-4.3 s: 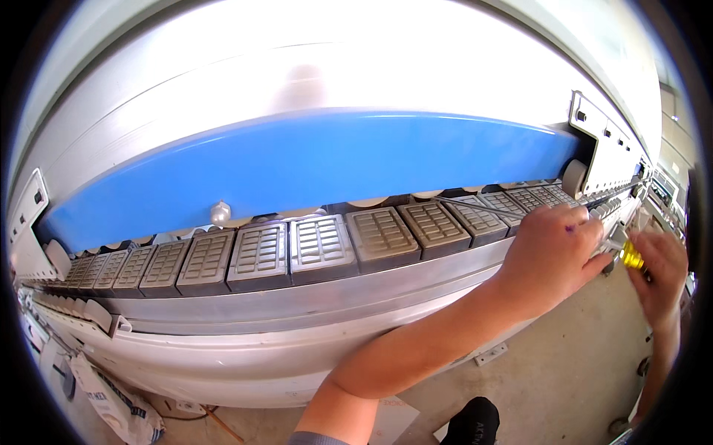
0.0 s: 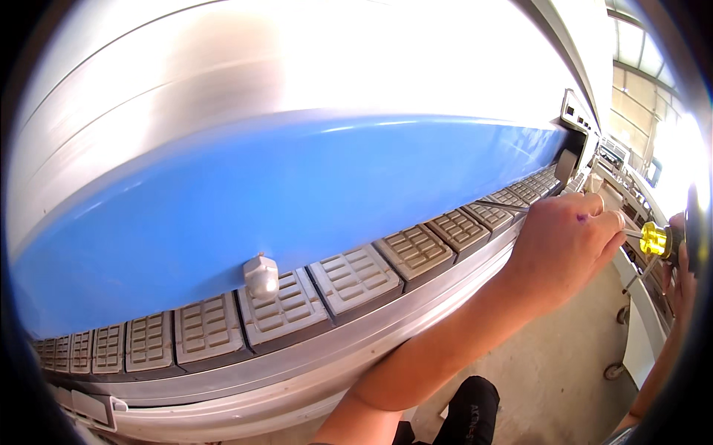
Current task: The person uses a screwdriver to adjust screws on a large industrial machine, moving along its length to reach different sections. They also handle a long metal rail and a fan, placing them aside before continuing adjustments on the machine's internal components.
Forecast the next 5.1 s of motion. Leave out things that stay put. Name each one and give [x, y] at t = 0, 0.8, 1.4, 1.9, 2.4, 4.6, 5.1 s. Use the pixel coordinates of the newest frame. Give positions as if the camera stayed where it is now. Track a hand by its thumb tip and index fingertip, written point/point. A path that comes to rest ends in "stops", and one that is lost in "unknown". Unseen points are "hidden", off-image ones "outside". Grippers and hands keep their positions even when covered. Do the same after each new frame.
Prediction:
long screwdriver with yellow and black handle: [632, 234] [593, 236] [633, 185] [594, 234] [643, 180] [655, 211] [659, 167]
left hand: [613, 238]/[617, 220] [592, 244]/[592, 230] [606, 225]/[621, 180] [594, 238]/[587, 234] [627, 186]/[606, 191] [641, 216]/[618, 216] [638, 173]/[609, 185]
right hand: [678, 232]/[668, 225] [639, 243]/[632, 231] [679, 189]/[676, 160] [638, 241]/[630, 235] [685, 187]/[683, 158] unknown

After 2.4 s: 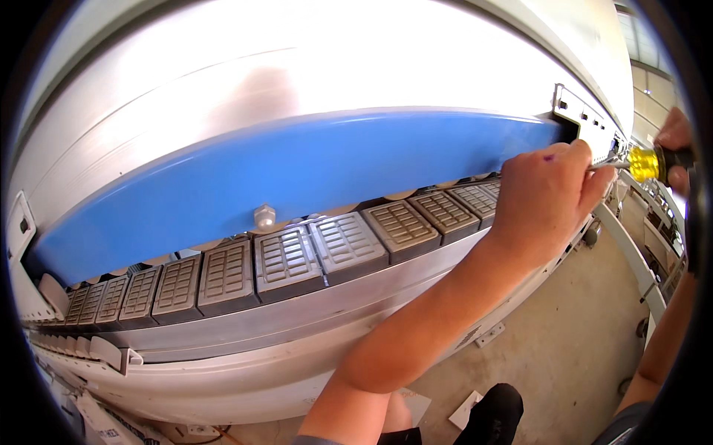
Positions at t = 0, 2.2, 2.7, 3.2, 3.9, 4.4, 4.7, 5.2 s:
long screwdriver with yellow and black handle: [618, 165] [630, 193] [619, 143] [641, 270] [577, 371] [498, 393] [449, 383] [453, 396]
left hand: [601, 172]/[578, 179] [615, 199]/[589, 200] [598, 152]/[566, 167] [626, 266]/[609, 253] [550, 357]/[574, 307] [500, 367]/[502, 360] [468, 341]/[471, 332] [445, 340]/[453, 337]

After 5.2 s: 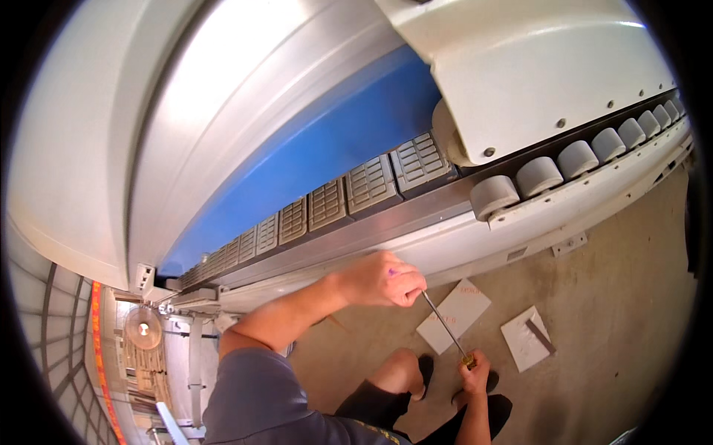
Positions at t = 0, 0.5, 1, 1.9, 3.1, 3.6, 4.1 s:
long screwdriver with yellow and black handle: [448, 329] [536, 393] [262, 343] [194, 297] [414, 329] [247, 305] [427, 308]
left hand: [411, 287]/[416, 289] [459, 373]/[461, 359] [270, 287]/[302, 282] [229, 246]/[266, 234] [369, 195]/[397, 210] [301, 200]/[333, 197] [369, 191]/[392, 200]
right hand: [459, 364]/[466, 366] outside outside/[230, 406] [143, 347]/[154, 313] outside/[457, 431] [206, 415]/[203, 379] [456, 443]/[500, 371]

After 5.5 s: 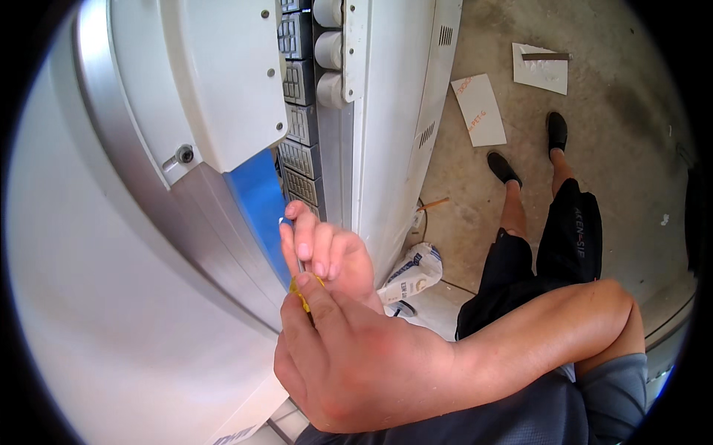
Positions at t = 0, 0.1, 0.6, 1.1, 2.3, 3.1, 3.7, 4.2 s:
long screwdriver with yellow and black handle: [302, 276] [301, 294] [289, 176] [324, 186] [315, 216] [297, 163] [317, 167] [333, 207]
left hand: [271, 236]/[285, 221] [277, 250]/[290, 238] [324, 239]/[315, 228] [333, 231]/[328, 227] [294, 194]/[307, 183] [278, 166]/[290, 150] [299, 172]/[307, 153] [293, 191]/[299, 181]
right hand: [319, 365]/[312, 333] [320, 367]/[316, 338] [332, 200]/[333, 186] [355, 217]/[343, 199] [357, 256]/[341, 219] [342, 183]/[328, 141] [376, 192]/[371, 151] [397, 252]/[385, 221]

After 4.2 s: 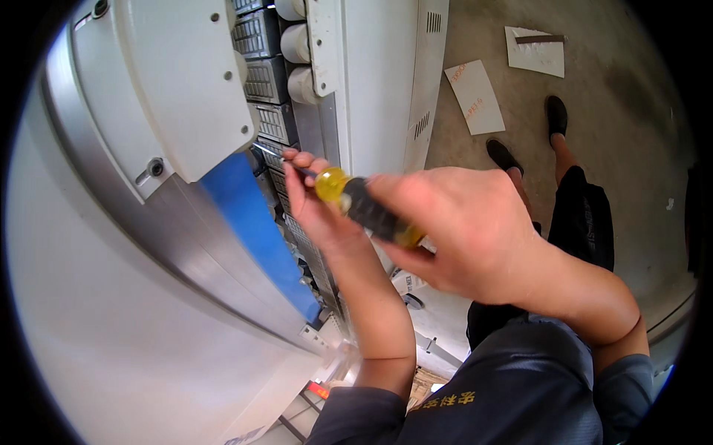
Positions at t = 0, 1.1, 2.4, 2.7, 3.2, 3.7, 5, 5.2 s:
long screwdriver with yellow and black handle: [323, 181] [531, 252] [505, 393] [487, 405] [604, 299] hidden [640, 181] [639, 189]
left hand: [281, 166]/[287, 155] [476, 257]/[475, 242] [393, 396]/[389, 390] [381, 409]/[370, 410] [321, 405]/[313, 408] [387, 303]/[391, 298] [381, 144]/[383, 145] [385, 119]/[389, 142]
right hand: [394, 231]/[380, 195] [586, 255]/[597, 254] [596, 360]/[603, 373] [585, 363]/[592, 376] [643, 320]/[649, 328] [672, 239]/[672, 253] [600, 243]/[599, 258] [599, 246]/[597, 260]

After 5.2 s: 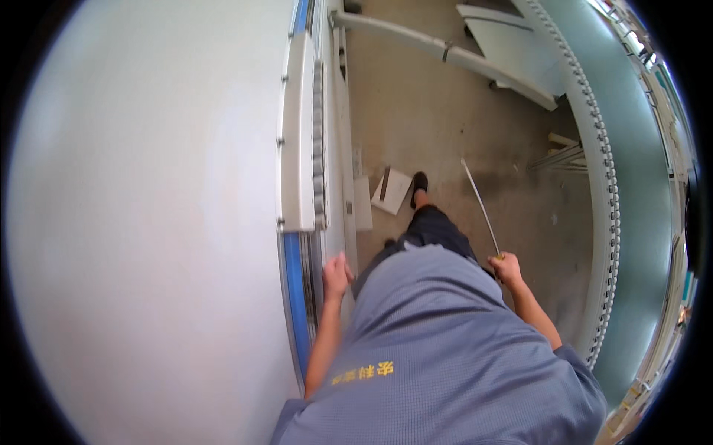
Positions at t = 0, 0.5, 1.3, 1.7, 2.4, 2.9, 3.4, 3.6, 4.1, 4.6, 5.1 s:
long screwdriver with yellow and black handle: [485, 216] [495, 238] [535, 200] [521, 230] [518, 302] [518, 361] [523, 397] [529, 407] [523, 427] outside outside
left hand: [342, 255]/[347, 269] [362, 261]/[368, 272] [515, 148]/[510, 146] [521, 177]/[518, 184] [529, 239]/[524, 236] [556, 317]/[553, 317] [566, 359]/[564, 355] [571, 371]/[570, 369] [560, 411]/[561, 410] outside outside
right hand: [488, 260]/[495, 268] [502, 274]/[508, 277] [537, 240]/[534, 249] [518, 272]/[521, 278] [505, 335]/[502, 344] [489, 384]/[481, 391] [494, 414]/[485, 419] [501, 425]/[490, 429] [496, 436]/[485, 435] outside outside/[455, 443]

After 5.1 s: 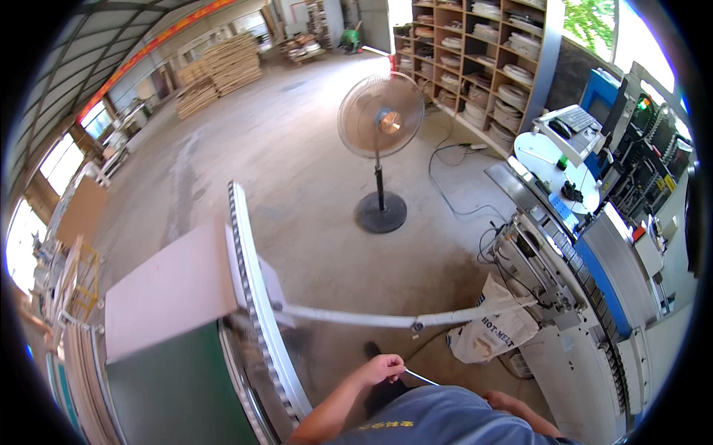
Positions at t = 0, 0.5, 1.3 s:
long screwdriver with yellow and black handle: [428, 380] [417, 340] [308, 291]
left hand: [406, 368]/[401, 371] [371, 289]/[369, 294] [244, 285]/[253, 294]
right hand: [476, 410]/[474, 405] [450, 396]/[454, 390] [359, 302]/[343, 290]

